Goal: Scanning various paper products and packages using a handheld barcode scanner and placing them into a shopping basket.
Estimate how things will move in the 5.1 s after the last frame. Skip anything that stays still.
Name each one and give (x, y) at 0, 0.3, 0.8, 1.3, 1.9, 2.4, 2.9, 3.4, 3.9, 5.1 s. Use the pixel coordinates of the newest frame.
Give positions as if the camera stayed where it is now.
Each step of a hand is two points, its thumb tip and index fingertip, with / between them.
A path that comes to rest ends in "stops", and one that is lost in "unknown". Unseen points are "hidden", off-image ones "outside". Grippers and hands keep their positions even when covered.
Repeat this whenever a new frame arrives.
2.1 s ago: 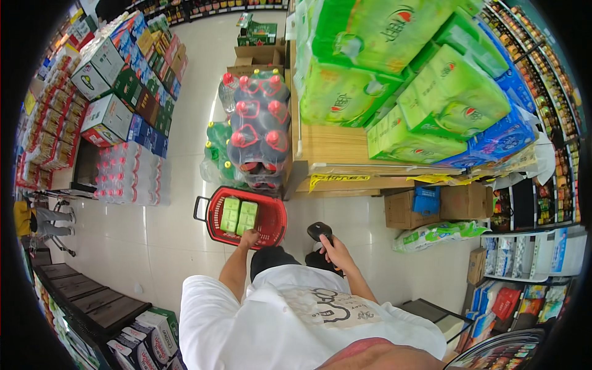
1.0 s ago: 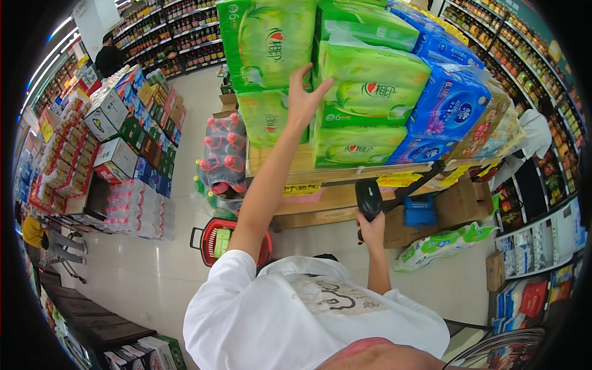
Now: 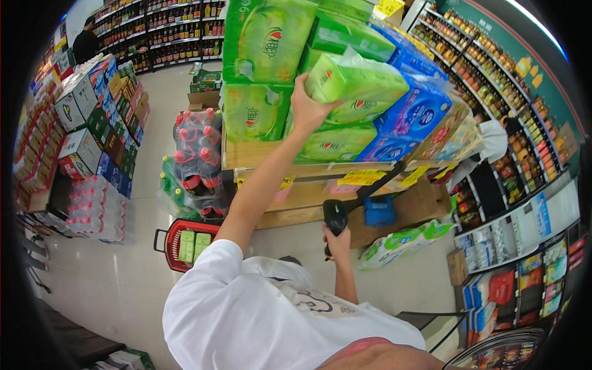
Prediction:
black handheld barcode scanner: (335, 217) (341, 229) (326, 218) (294, 231) (287, 236) (299, 229) (297, 223) (295, 218) (288, 214) (241, 234)
green tissue multipack: (356, 90) (329, 96) (264, 226) (239, 243) (233, 247) (238, 244) (244, 239) (245, 232) (236, 235) (193, 229)
left hand: (342, 100)/(311, 75) (285, 118)/(251, 99) (209, 216)/(231, 211) (189, 239)/(206, 231) (188, 252)/(193, 235) (191, 249)/(191, 232) (165, 247)/(185, 223) (181, 227)/(198, 223) (191, 230)/(204, 232) (156, 246)/(169, 230)
right hand: (325, 226)/(328, 228) (330, 236)/(334, 234) (314, 230)/(319, 215) (278, 251)/(288, 226) (265, 270)/(281, 230) (274, 253)/(286, 225) (292, 227)/(285, 220) (290, 216)/(279, 217) (290, 220)/(289, 214) (261, 221)/(241, 244)

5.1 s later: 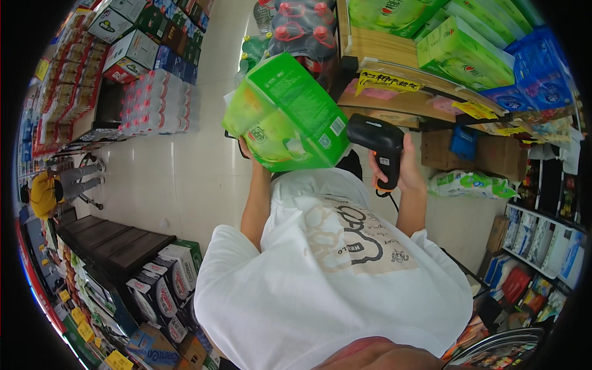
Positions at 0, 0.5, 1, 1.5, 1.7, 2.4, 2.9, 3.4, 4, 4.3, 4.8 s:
red shopping basket: (259, 147) (259, 147) (259, 147) (259, 147) (259, 147) (259, 147) (264, 96) (267, 101) (279, 105) (293, 124) (336, 157)
black handheld barcode scanner: (377, 141) (370, 137) (370, 156) (369, 177) (365, 182) (363, 187) (357, 192) (359, 191) (375, 189) (377, 183) (415, 186)
green tissue multipack: (285, 116) (255, 132) (280, 142) (294, 137) (295, 140) (303, 140) (303, 140) (303, 140) (305, 146) (307, 153) (323, 152)
left hand: (238, 137)/(255, 117) (219, 155)/(230, 141) (281, 140)/(260, 127) (302, 139)/(281, 125) (304, 140)/(284, 128) (295, 164)/(289, 168) (278, 159)/(269, 159) (272, 156)/(270, 162) (274, 143)/(279, 145) (275, 147)/(279, 151) (293, 155)/(295, 159)
right hand: (409, 131)/(374, 152) (389, 131)/(368, 147) (380, 153)/(370, 171) (377, 174)/(368, 189) (373, 178)/(364, 194) (366, 182)/(360, 199) (361, 188)/(358, 203) (361, 187)/(359, 201) (375, 185)/(372, 195) (378, 180)/(374, 189) (419, 186)/(411, 191)

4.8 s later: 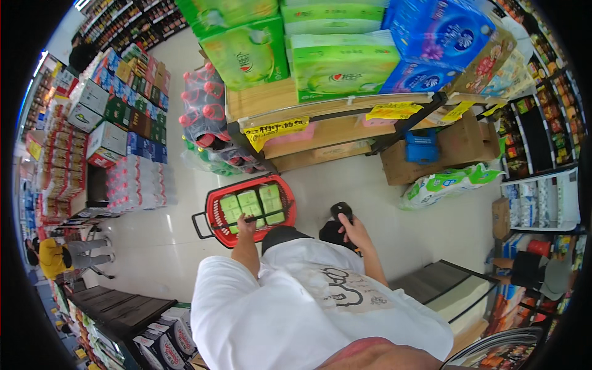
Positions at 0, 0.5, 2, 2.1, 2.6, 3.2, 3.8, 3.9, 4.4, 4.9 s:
red shopping basket: (251, 209) (277, 205) (273, 200) (274, 198) stops
black handheld barcode scanner: (342, 215) (392, 208) (353, 206) (353, 206) (354, 209) (339, 195) (367, 174) (369, 170) (367, 179) (372, 175)
green tissue multipack: (271, 203) (299, 197) (292, 194) stops
left hand: (244, 212)/(246, 216) (267, 209)/(270, 212) (263, 201)/(269, 205) (264, 200)/(270, 203) (269, 199)/(272, 199) (283, 209)/(286, 212) (339, 103)/(341, 93) (354, 81)/(354, 67) (363, 69)/(351, 37) (354, 77)/(347, 41)
right hand: (343, 214)/(343, 221) (392, 206)/(390, 212) (352, 205)/(358, 217) (351, 205)/(357, 217) (350, 209)/(357, 220) (337, 195)/(345, 204) (364, 177)/(370, 182) (365, 174)/(372, 178) (363, 183)/(369, 187) (369, 179)/(372, 182)

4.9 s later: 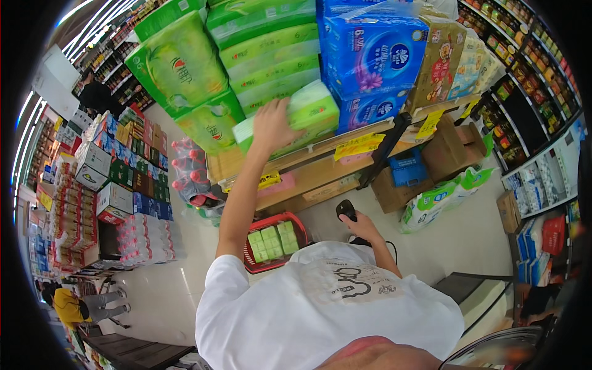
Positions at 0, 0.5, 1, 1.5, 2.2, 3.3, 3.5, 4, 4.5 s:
black handheld barcode scanner: (346, 212) (374, 183) (405, 186) (424, 191) (420, 189) (419, 189) (414, 187) (414, 192) (394, 214)
green tissue multipack: (289, 121) (307, 187) (351, 204) (354, 205) (381, 205) (358, 211) (334, 200) (339, 222) (328, 234)
left hand: (301, 131)/(288, 100) (301, 224)/(272, 206) (327, 207)/(338, 201) (335, 203)/(349, 196) (353, 202)/(351, 207) (319, 210)/(330, 202) (316, 216)/(314, 199) (322, 245)/(303, 211) (313, 258)/(294, 223)
right hand: (342, 217)/(349, 218) (377, 186)/(376, 194) (405, 202)/(398, 187) (423, 209)/(415, 189) (418, 189)/(407, 189) (409, 208)/(409, 186) (404, 202)/(407, 189) (436, 198)/(408, 192) (416, 213)/(394, 219)

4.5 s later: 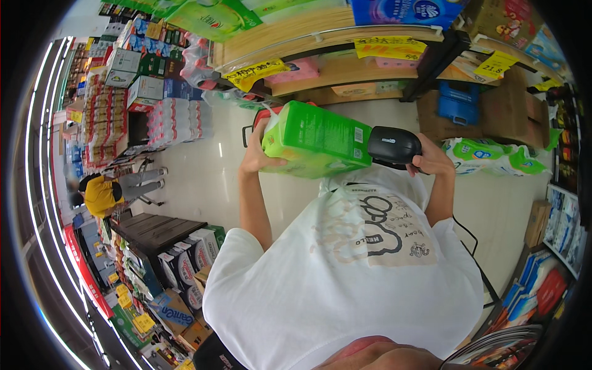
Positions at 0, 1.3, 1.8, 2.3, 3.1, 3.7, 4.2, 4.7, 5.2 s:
black handheld barcode scanner: (395, 147) (311, 137) (318, 144) (317, 154) (295, 136) (299, 130) (289, 124) hidden hidden
green tissue multipack: (316, 141) (272, 141) (266, 134) stops
left hand: (286, 164)/(278, 120) (263, 149)/(268, 152) (260, 133)/(259, 133) (266, 135)/(254, 130) (281, 147)/(285, 150) (291, 156)/(295, 154) (259, 123)/(264, 124) (81, 206)/(65, 220) (84, 179)/(70, 200)
right hand: (419, 160)/(398, 153) (303, 144)/(319, 140) (310, 151)/(326, 148) (309, 159)/(325, 157) (284, 145)/(307, 137) (291, 141)/(309, 130) (280, 137)/(296, 125) (276, 136)/(289, 127) (294, 139)/(312, 130)

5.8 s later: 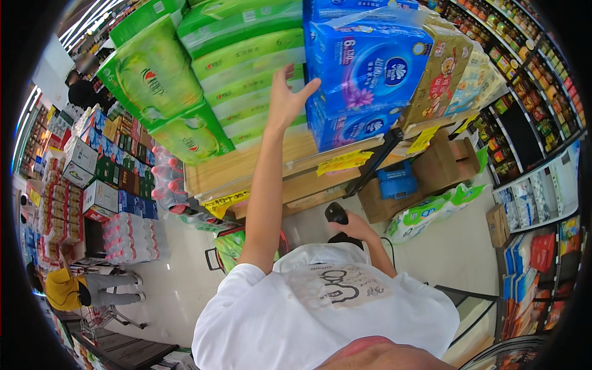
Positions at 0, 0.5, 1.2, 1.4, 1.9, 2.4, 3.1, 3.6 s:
black handheld barcode scanner: (336, 215) (424, 130) (435, 107) (444, 129) (382, 188) (304, 215) (355, 237) hidden
blue Vinda tissue multipack: (372, 69) (371, 69) (387, 72) (360, 103) (240, 208) (248, 243) (280, 237) (312, 238)
left hand: (319, 83)/(291, 65) (344, 75)/(306, 59) (376, 112)/(329, 74) (327, 164)/(296, 132) (221, 251)/(227, 234) (218, 277)/(222, 259) (234, 269)/(227, 238) (240, 282)/(250, 225)
right hand: (332, 225)/(340, 216) (410, 140)/(415, 134) (422, 108)/(425, 96) (425, 136)/(432, 112) (371, 208)/(369, 190) (303, 236)/(297, 220) (329, 264)/(334, 226) (368, 233)/(349, 221)

